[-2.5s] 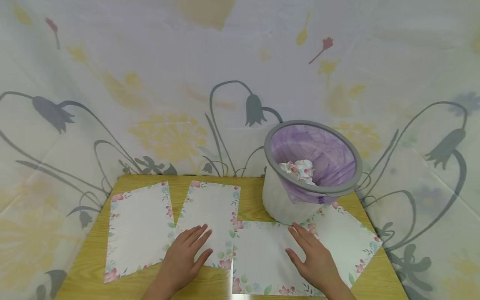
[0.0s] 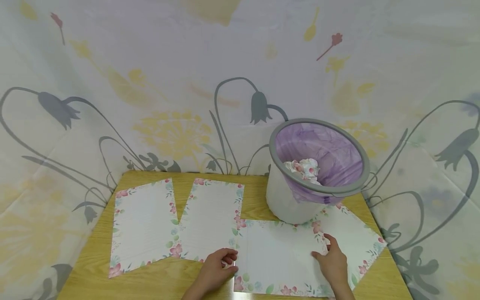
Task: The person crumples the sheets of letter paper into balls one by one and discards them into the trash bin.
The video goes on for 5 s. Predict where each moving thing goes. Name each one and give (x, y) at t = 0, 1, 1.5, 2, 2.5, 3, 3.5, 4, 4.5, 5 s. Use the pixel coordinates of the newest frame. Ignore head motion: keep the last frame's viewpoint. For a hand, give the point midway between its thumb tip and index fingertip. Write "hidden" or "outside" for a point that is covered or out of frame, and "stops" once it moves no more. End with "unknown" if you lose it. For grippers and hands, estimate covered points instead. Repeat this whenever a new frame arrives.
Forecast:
floral-bordered letter paper: (281, 257) (276, 257) (267, 250) (264, 242) (255, 232) (254, 229) (255, 227) (255, 228) (255, 230) (250, 234)
left hand: (240, 259) (238, 252) (232, 245) (234, 237) (232, 232) (236, 234) (243, 240) (251, 244) (248, 244) (242, 235)
right hand: (320, 242) (311, 242) (301, 234) (297, 228) (289, 227) (276, 225) (270, 225) (262, 223) (265, 226) (262, 233)

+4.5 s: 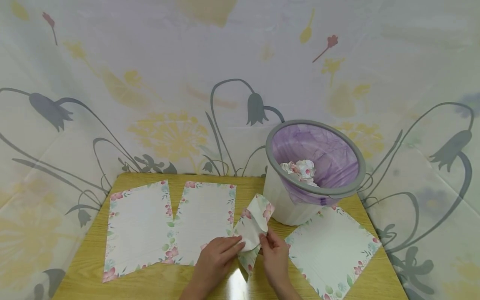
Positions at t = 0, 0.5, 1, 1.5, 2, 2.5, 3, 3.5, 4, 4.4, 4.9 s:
floral-bordered letter paper: (252, 232) (246, 237) (244, 241) (244, 240) (248, 239) (244, 244) (242, 239) (250, 235) (247, 236) (244, 237) (243, 239)
left hand: (245, 247) (239, 237) (245, 243) (244, 245) (244, 239) (240, 237) (237, 233) (246, 237) (245, 232) (244, 229) (239, 229)
right hand: (262, 228) (259, 234) (255, 244) (256, 241) (254, 239) (252, 237) (253, 234) (256, 233) (256, 235) (253, 234) (250, 231)

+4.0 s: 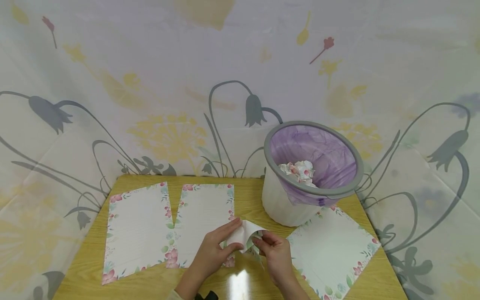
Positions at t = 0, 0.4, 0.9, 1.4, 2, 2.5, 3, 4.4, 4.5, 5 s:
floral-bordered letter paper: (246, 237) (243, 238) (242, 240) (242, 245) (243, 250) (244, 248) (245, 246) (238, 236) stops
left hand: (244, 233) (243, 230) (238, 230) (239, 235) (243, 242) (241, 242) (247, 248) (241, 228) (240, 227) (242, 232)
right hand: (255, 236) (252, 235) (249, 232) (246, 236) (245, 242) stops

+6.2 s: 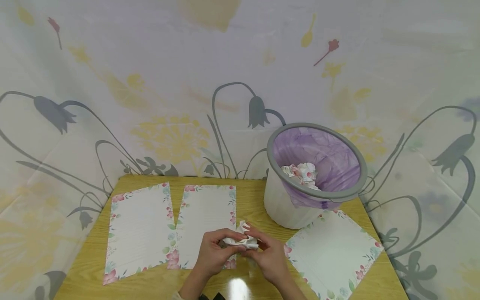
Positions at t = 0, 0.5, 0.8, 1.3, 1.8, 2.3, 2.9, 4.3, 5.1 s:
floral-bordered letter paper: (242, 240) (242, 236) (244, 234) (245, 232) (241, 233) (239, 233) (239, 232) (249, 231) (244, 234)
left hand: (246, 242) (245, 234) (244, 229) (241, 228) (238, 226) (237, 227) (237, 225) (243, 236) (242, 232)
right hand: (244, 240) (248, 238) (252, 237) (252, 239) (249, 239) (249, 236) (250, 236) (254, 229) (251, 237)

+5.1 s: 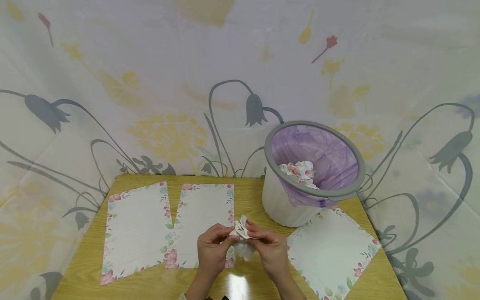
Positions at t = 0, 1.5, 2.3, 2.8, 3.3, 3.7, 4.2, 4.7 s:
floral-bordered letter paper: (241, 233) (240, 241) (241, 239) (243, 241) (242, 238) (245, 230) (247, 225) (238, 226)
left hand: (240, 231) (241, 238) (243, 235) (241, 240) (242, 236) (242, 229) (247, 225) (237, 220)
right hand: (249, 237) (246, 237) (249, 239) (253, 238) (251, 235) (253, 228) (254, 224) (250, 226)

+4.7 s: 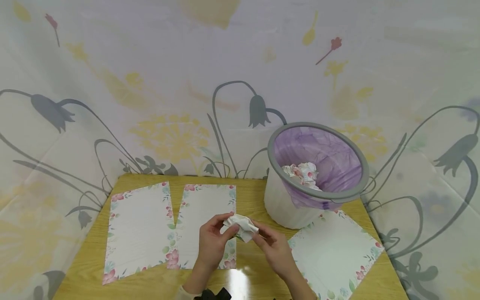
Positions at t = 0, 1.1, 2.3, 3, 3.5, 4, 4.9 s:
floral-bordered letter paper: (241, 227) (245, 223) (237, 223) (239, 225) (237, 226) (235, 221) (246, 188)
left hand: (239, 221) (245, 217) (235, 218) (237, 219) (235, 219) (233, 215) (245, 182)
right hand: (252, 228) (251, 221) (304, 218) (376, 196) (369, 174) (359, 172) (361, 171)

